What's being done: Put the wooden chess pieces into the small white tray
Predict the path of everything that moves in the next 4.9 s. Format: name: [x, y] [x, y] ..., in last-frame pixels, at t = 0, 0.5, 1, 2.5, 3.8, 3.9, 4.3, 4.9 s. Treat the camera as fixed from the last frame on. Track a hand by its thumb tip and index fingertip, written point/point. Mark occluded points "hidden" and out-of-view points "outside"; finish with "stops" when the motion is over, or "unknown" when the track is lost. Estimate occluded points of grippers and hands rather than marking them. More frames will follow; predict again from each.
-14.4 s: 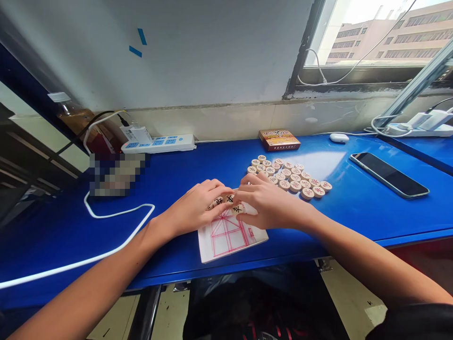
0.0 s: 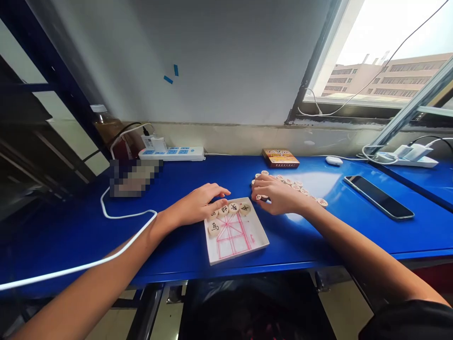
round wooden chess piece, black advisor: [256, 196] [243, 215] [226, 220] stops
round wooden chess piece, black soldier: hidden hidden hidden hidden [251, 194] [253, 195] [249, 212] [248, 212]
left hand: [228, 202]/[231, 196] [227, 203]/[232, 198] [223, 196]/[226, 190] [228, 220]/[234, 199] [246, 203]/[244, 202] [243, 200]/[240, 200] [245, 212]/[246, 202] [241, 220]/[244, 199]
right hand: [259, 200]/[257, 202] [248, 214]/[245, 212] [267, 198]/[264, 196] [242, 220]/[237, 219] [255, 201]/[252, 199] [254, 199]/[253, 199] [254, 218]/[247, 212] [251, 218]/[243, 209]

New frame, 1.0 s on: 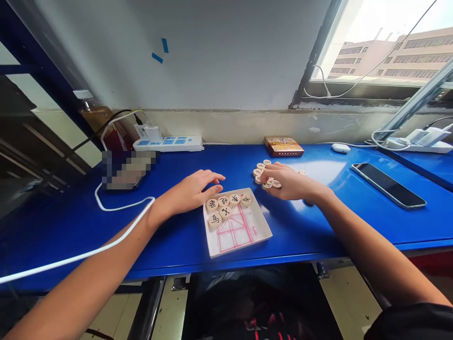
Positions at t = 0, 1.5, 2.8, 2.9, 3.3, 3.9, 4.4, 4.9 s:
round wooden chess piece, black soldier: hidden hidden [251, 185] [254, 186] [250, 204] stops
left hand: [222, 188]/[225, 181] [228, 212]/[234, 190] [247, 195]/[244, 193] [243, 192]/[240, 191] [246, 204]/[246, 194] [242, 212]/[245, 190] [219, 218]/[233, 187] [228, 179]/[227, 171]
right hand: [268, 188]/[265, 186] [242, 212]/[237, 212] [256, 192]/[253, 190] [255, 190]/[254, 190] [255, 210]/[248, 204] [252, 210]/[243, 200] [251, 206]/[243, 194] [251, 180]/[239, 176]

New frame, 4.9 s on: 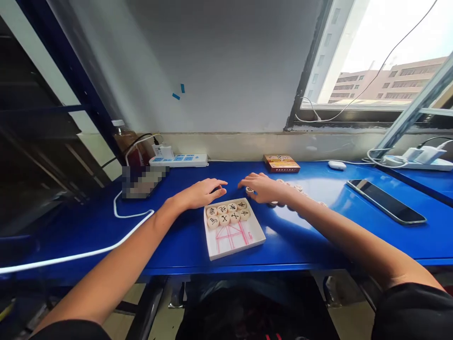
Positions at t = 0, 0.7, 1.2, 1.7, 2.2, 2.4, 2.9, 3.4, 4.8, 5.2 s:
round wooden chess piece, black general: [250, 190] [219, 234] stops
left hand: [227, 191]/[228, 185] [230, 190]/[234, 191] [231, 190]/[234, 193] [231, 195]/[234, 195] stops
right hand: [249, 194]/[239, 189] [224, 238]/[225, 231] [224, 252]/[219, 241] [255, 191]/[253, 190] [259, 188]/[259, 187] stops

